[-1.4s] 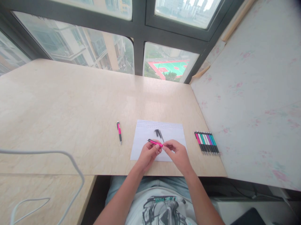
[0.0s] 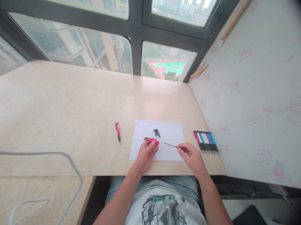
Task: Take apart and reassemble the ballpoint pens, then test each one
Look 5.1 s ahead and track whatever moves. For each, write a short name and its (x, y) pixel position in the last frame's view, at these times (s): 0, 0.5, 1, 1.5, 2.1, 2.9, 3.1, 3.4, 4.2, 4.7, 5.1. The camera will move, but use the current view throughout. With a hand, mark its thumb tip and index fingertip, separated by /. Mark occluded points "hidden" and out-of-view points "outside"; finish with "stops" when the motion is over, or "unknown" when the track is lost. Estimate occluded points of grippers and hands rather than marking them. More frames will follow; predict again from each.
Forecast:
thin ink refill: (172, 146) (171, 146) (169, 147) (167, 147) (163, 143) (162, 143) stops
small metal spring: hidden hidden hidden hidden hidden hidden hidden hidden (162, 138) (174, 143) (171, 144)
right hand: (178, 149)/(177, 149) (179, 149)/(177, 149) (172, 149)/(170, 150) (170, 148)/(172, 153) (175, 141)/(166, 142) (159, 136)/(159, 136) (159, 137)/(160, 136) (162, 138)/(159, 136) (164, 140)/(161, 140) (175, 143)/(174, 141) (172, 144)/(172, 143)

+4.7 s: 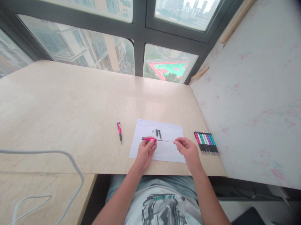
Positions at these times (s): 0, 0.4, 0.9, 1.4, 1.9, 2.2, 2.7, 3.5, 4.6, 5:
pink pen barrel: (149, 139) (150, 139) (150, 139) (152, 140) (150, 139) (150, 140) (150, 140) (152, 141) (155, 145) (155, 145)
small metal spring: (174, 143) (172, 144) (171, 143) (167, 144) (164, 141) (164, 142) (165, 142) hidden hidden hidden
black lower barrel tube: (160, 134) (160, 134) (160, 134) (160, 134) (160, 134) (163, 133) (179, 145) (168, 142) (175, 147) (175, 146)
left hand: (154, 140)/(153, 139) (155, 141)/(154, 139) (155, 141)/(155, 139) (157, 143)/(157, 140) (154, 141)/(154, 139) (154, 142)/(154, 139) (154, 141)/(154, 139) (157, 143)/(156, 141) (161, 147)/(160, 146) (161, 146)/(160, 145)
right hand: (175, 142)/(175, 141) (173, 144)/(172, 143) (173, 144)/(172, 143) (168, 145)/(167, 144) (166, 140)/(165, 136) (168, 137)/(167, 137) (181, 148)/(179, 146) (168, 145)/(166, 144) (171, 145)/(169, 154) (172, 147)/(170, 149)

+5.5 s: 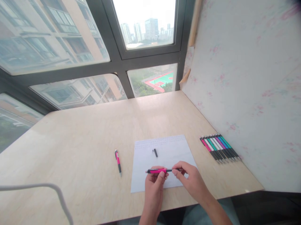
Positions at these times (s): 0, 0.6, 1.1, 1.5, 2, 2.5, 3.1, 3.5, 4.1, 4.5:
black lower barrel tube: (173, 170) (171, 170) (173, 170) (173, 172) (173, 171) (172, 172) (166, 168) (167, 169) (168, 168) (170, 168)
black rubber grip sleeve: (156, 153) (156, 153) (156, 153) (156, 153) (156, 153) (156, 153) (156, 153) (161, 149) (167, 147) (186, 166)
left hand: (162, 171)/(161, 169) (163, 171)/(163, 170) (163, 172)/(163, 170) (163, 173)/(163, 170) (164, 173)/(164, 171) (164, 174)/(164, 171) (156, 171)/(156, 169) (157, 172)/(157, 169) (160, 170)/(160, 168) (161, 170)/(161, 167)
right hand: (174, 170)/(173, 174) (174, 168)/(174, 175) (174, 171)/(173, 173) (173, 171)/(173, 174) (174, 170)/(174, 175) (174, 168)/(178, 178) (158, 155)/(160, 152) (165, 153)/(165, 154) (171, 151)/(170, 150) (191, 166)/(191, 165)

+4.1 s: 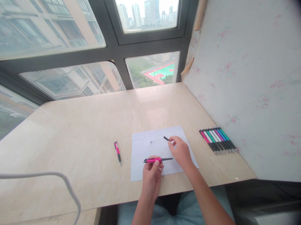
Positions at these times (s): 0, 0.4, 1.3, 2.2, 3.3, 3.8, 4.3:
black rubber grip sleeve: (166, 139) (185, 157) (170, 161) (161, 160) (169, 160) (170, 161) (172, 164)
silver pen tip cone: (151, 142) (151, 142) (151, 142) (151, 144) (176, 159) (176, 161) (179, 165)
left hand: (158, 160)/(158, 158) (160, 161)/(160, 158) (163, 163)/(163, 160) (156, 162)/(157, 159) (163, 162)/(162, 159) (163, 162)/(163, 159) (165, 163)/(165, 160)
right hand: (170, 143)/(169, 142) (190, 157)/(189, 155) (174, 161)/(173, 160) (154, 145)/(151, 142) (178, 160)/(176, 159) (177, 160)/(176, 163) (179, 156)/(176, 157)

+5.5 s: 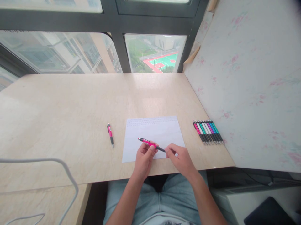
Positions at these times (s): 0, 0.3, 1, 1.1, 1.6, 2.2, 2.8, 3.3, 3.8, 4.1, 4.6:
pink pen barrel: (148, 142) (155, 142) (182, 136) (183, 136) (182, 136) (183, 136) (185, 136) (185, 136) (186, 137) stops
black rubber grip sleeve: (161, 149) (159, 158) (172, 145) (173, 145) (174, 147) (175, 147) (176, 147) stops
silver pen tip cone: (166, 152) (161, 166) (167, 149) (169, 149) (170, 152) (170, 152) stops
left hand: (154, 146)/(154, 143) (158, 149)/(158, 148) stops
right hand: (167, 149)/(167, 158) (165, 149)/(162, 155) (181, 136)/(184, 129) (183, 136)/(188, 129) (183, 136)/(189, 129) (184, 137)/(189, 130) (186, 137)/(191, 130) (186, 137)/(191, 131) (187, 137)/(193, 131) stops

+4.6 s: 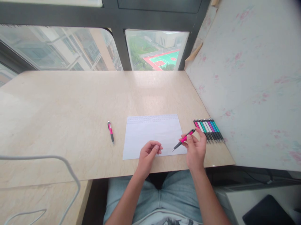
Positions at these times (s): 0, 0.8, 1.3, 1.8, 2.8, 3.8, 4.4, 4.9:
pink pen barrel: (188, 136) (189, 136) (178, 121) (173, 121) (173, 121) (184, 119) (177, 119) (174, 134)
black rubber grip sleeve: (178, 146) (174, 138) (167, 119) (165, 121) (165, 121) (173, 119) (174, 132) (166, 146)
silver pen tip cone: (173, 150) (167, 139) (163, 118) (161, 121) (162, 121) (169, 118) (172, 137) (163, 153)
right hand: (189, 136)/(196, 130) (180, 128)/(183, 136) (164, 115)/(165, 121) (163, 118)/(165, 124) (164, 118)/(166, 124) (172, 114)/(170, 120) (172, 118)/(172, 115) (170, 135)/(174, 124)

